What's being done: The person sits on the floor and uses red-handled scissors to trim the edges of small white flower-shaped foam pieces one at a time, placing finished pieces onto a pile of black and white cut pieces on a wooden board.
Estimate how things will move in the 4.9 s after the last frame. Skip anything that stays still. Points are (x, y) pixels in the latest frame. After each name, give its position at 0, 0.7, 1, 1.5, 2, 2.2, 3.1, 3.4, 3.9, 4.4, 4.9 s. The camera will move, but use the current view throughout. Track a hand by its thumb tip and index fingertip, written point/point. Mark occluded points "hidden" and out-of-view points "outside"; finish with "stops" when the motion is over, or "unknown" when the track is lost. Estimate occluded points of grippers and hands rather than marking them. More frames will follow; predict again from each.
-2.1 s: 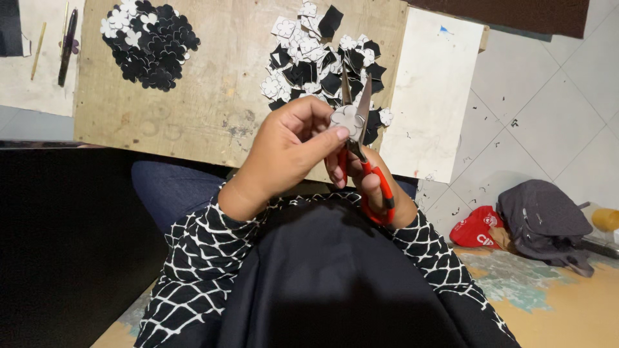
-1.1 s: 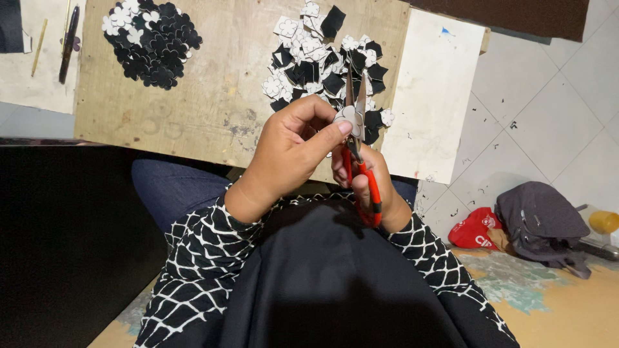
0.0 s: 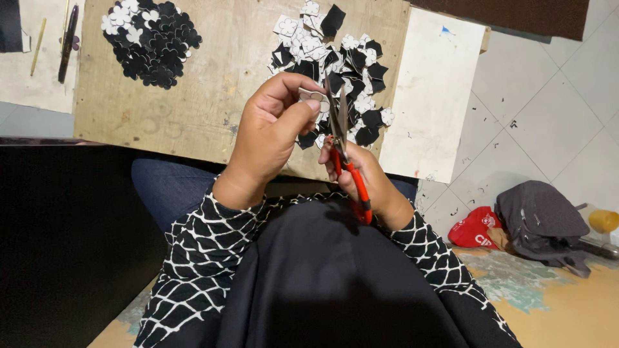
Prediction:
left hand: (316, 102)/(321, 90) (321, 110)/(314, 83) (324, 114)/(312, 87) (325, 113)/(310, 96) (325, 111)/(307, 97) (326, 110)/(308, 96) (318, 106)/(322, 110) (313, 105)/(316, 108) (314, 111)/(312, 116) (304, 113)/(305, 115) (307, 118)/(306, 120)
right hand: (346, 175)/(321, 152) (346, 174)/(321, 160) (348, 175)/(321, 160) (340, 179)/(319, 159) (346, 175)/(321, 160) (348, 176)/(326, 164) (349, 174)/(330, 164) (344, 174)/(333, 172) (345, 176)/(327, 167) (340, 177)/(331, 181) (341, 181)/(322, 171)

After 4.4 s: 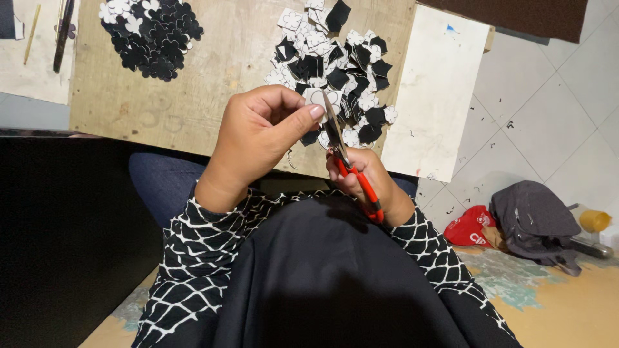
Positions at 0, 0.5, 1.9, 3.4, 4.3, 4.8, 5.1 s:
red-handled scissors: (342, 157) (342, 157) (344, 157) (353, 162) stops
white flower-shaped foam piece: (320, 102) (323, 106) hidden (342, 121) (344, 121) (348, 125) (341, 119)
right hand: (350, 177)/(337, 180) (350, 180)/(328, 170) (344, 187)/(331, 177) (365, 189)/(328, 166) (371, 188)/(321, 145) (375, 185)/(329, 161) (371, 185)/(330, 167)

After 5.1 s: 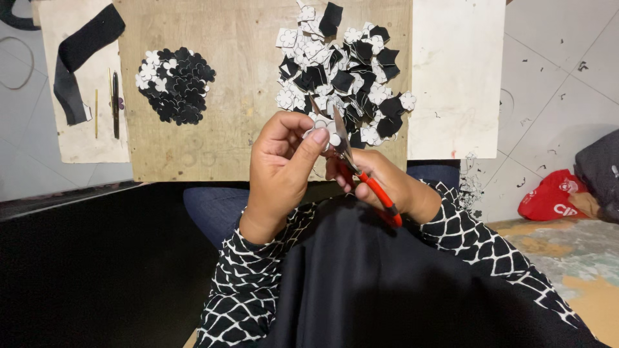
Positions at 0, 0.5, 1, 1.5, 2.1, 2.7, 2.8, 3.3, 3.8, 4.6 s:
red-handled scissors: (351, 167) (350, 162) (347, 160) (346, 161) (345, 164) (341, 161) (339, 166) (340, 159) stops
white flower-shaped foam piece: (323, 132) (328, 135) (327, 134) (318, 134) (305, 131) (289, 124) (295, 125) (311, 123) (313, 121) (306, 115)
left hand: (320, 136)/(318, 131) (326, 143)/(324, 142) (325, 140)/(322, 140) (314, 137)/(312, 134) (300, 131)/(297, 130) (292, 127)/(288, 118) (295, 128)/(292, 120) (313, 130)/(307, 124) (316, 128)/(310, 122) (306, 124)/(311, 121)
right hand: (363, 190)/(333, 176) (359, 185)/(340, 178) (354, 182)/(339, 179) (351, 186)/(341, 179) (345, 183)/(345, 182) (343, 183)/(332, 176) (342, 187)/(329, 178) (342, 185)/(330, 171) (341, 183)/(330, 172) (343, 185)/(336, 178)

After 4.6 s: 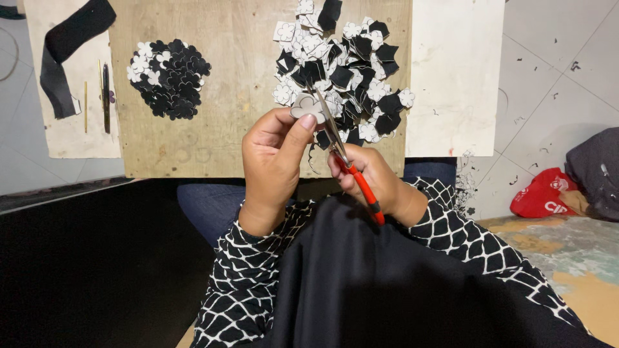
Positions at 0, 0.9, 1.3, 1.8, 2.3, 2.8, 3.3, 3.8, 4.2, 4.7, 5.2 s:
white flower-shaped foam piece: (308, 110) (302, 112) (303, 114) (301, 117) (311, 123) (322, 133) (321, 130) (318, 126) (313, 124) (300, 124) (288, 118)
left hand: (308, 120)/(313, 117) (300, 120)/(304, 122) (300, 121)/(303, 123) (299, 124)/(300, 125) (308, 129)/(307, 126) (320, 136)/(317, 132) (323, 135)/(319, 133) (320, 131)/(317, 131) (311, 128)/(308, 129) (296, 123)/(293, 126) (285, 118)/(283, 117)
right hand: (345, 182)/(337, 176) (345, 184)/(339, 181) (346, 183)/(335, 180) (345, 182)/(337, 180) (355, 184)/(336, 182) (365, 184)/(330, 178) (357, 181)/(337, 181) (349, 178)/(339, 179) (348, 179)/(341, 180) (344, 180)/(342, 181) (341, 182)/(341, 183)

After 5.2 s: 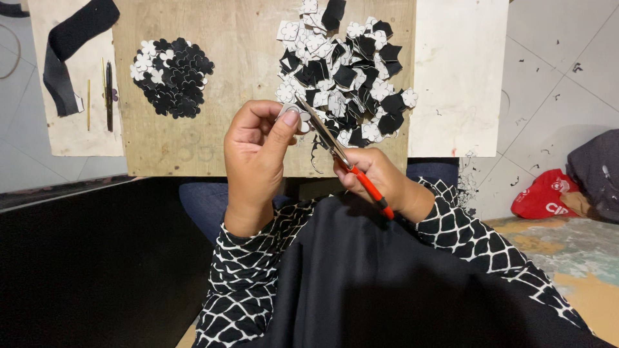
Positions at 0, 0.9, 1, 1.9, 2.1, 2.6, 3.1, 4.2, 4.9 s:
white flower-shaped foam piece: (294, 116) (307, 121) (307, 120) (306, 119) (307, 119) stops
left hand: (292, 116)/(289, 115) (308, 125)/(299, 113) (308, 125)/(300, 113) (308, 123)/(297, 111) (308, 123)/(297, 111) (309, 124)/(297, 112) (309, 124)/(301, 110) (312, 123)/(313, 125) (312, 124)/(312, 124)
right hand: (346, 180)/(346, 182) (349, 180)/(337, 179) (350, 179)/(338, 178) (345, 179)/(336, 174) (349, 180)/(333, 177) (346, 179)/(335, 176) (348, 176)/(342, 175) (348, 179)/(334, 175) (348, 177)/(336, 174)

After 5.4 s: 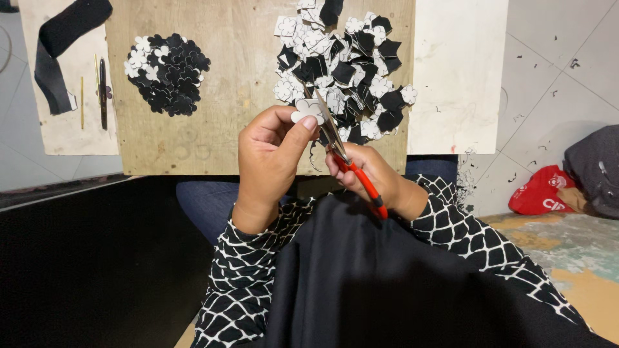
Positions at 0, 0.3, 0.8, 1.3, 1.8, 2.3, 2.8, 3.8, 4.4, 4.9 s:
red-handled scissors: (342, 155) (341, 154) (340, 153) (339, 152) (337, 151) (336, 151) stops
right hand: (349, 177)/(335, 174) (347, 176)/(335, 174) (342, 174)/(334, 173) (336, 175)/(332, 172) (334, 175)/(332, 172) (332, 174)/(331, 171) (328, 172)/(331, 171) (323, 171)/(328, 170) stops

